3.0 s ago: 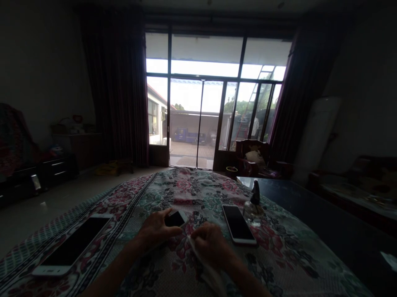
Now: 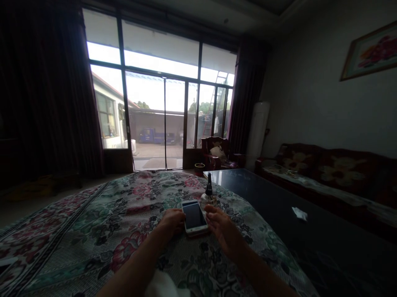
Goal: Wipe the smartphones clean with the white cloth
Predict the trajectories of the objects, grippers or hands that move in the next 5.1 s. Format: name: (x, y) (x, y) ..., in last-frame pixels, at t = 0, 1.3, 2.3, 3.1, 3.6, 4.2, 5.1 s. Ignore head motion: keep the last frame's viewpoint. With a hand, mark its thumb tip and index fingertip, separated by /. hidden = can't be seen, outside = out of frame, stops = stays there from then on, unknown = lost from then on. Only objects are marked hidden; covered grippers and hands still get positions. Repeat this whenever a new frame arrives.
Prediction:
white smartphone with black screen: hidden outside outside (125, 267) (128, 267) (128, 261) (127, 261)
white cloth: (164, 286) (164, 286) outside (173, 294) outside (153, 294) (125, 279)
left hand: (191, 217)/(190, 216) (46, 250)/(54, 231) outside outside/(120, 258) outside/(125, 258) outside/(127, 259) outside/(127, 263)
right hand: (209, 214)/(206, 207) (177, 244)/(174, 234) outside (161, 262)/(158, 254) (163, 277)/(153, 270) (132, 270)/(124, 276) (124, 294)/outside

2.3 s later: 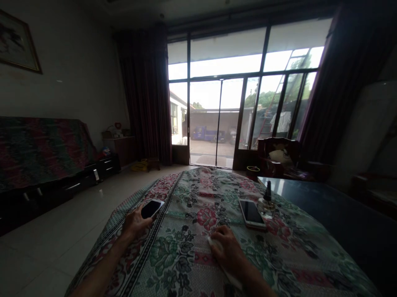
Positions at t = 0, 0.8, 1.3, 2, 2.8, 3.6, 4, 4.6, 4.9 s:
white smartphone with black screen: (149, 210) (208, 224) (209, 225) (209, 223) (209, 222) (208, 225) (209, 220) stops
white cloth: (223, 262) (236, 254) (234, 258) (221, 247) (205, 230) (204, 228) (203, 227) (213, 206) (213, 214)
left hand: (151, 217)/(145, 203) (208, 244)/(202, 218) (204, 240)/(205, 220) (205, 242)/(205, 221) (206, 241)/(206, 223) (206, 240)/(206, 224) (205, 239)/(206, 225) stops
right hand: (214, 244)/(210, 241) (230, 230)/(227, 225) (229, 240)/(223, 233) (211, 227)/(206, 228) (209, 236)/(202, 234) (209, 211)/(202, 212) (208, 230)/(200, 230) (216, 206)/(209, 205) (219, 210)/(213, 209)

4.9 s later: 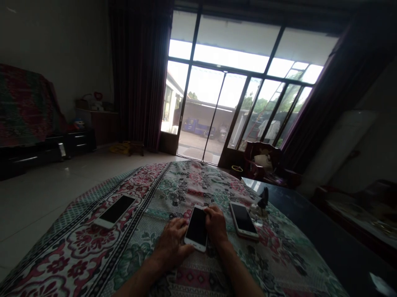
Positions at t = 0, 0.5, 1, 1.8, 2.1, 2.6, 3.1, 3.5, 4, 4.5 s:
white cloth: (200, 216) (199, 238) (205, 210) (213, 219) (217, 223) hidden hidden hidden hidden hidden
left hand: (190, 246)/(194, 229) (190, 246)/(192, 229) (192, 244)/(194, 230) (191, 244)/(193, 229) (191, 244)/(194, 227) (192, 244)/(195, 229) (191, 243)/(195, 230) (189, 243)/(195, 231) (190, 237)/(194, 229) (188, 236)/(192, 231)
right hand: (209, 213)/(201, 211) (204, 246)/(194, 244) (209, 215)/(202, 214) (201, 209)/(194, 211) (200, 209)/(193, 209) (211, 214)/(203, 212) (200, 207)/(193, 209) (195, 230)/(186, 232) (202, 205)/(196, 207) (198, 216)/(191, 217)

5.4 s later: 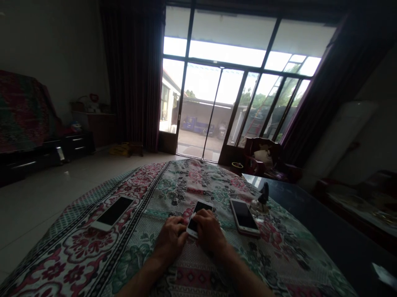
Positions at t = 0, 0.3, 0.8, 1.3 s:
white cloth: (193, 217) (189, 226) (192, 231) (202, 231)
right hand: (200, 222)/(191, 222) (193, 234)/(186, 236) (200, 236)/(193, 240) (209, 236)/(202, 240)

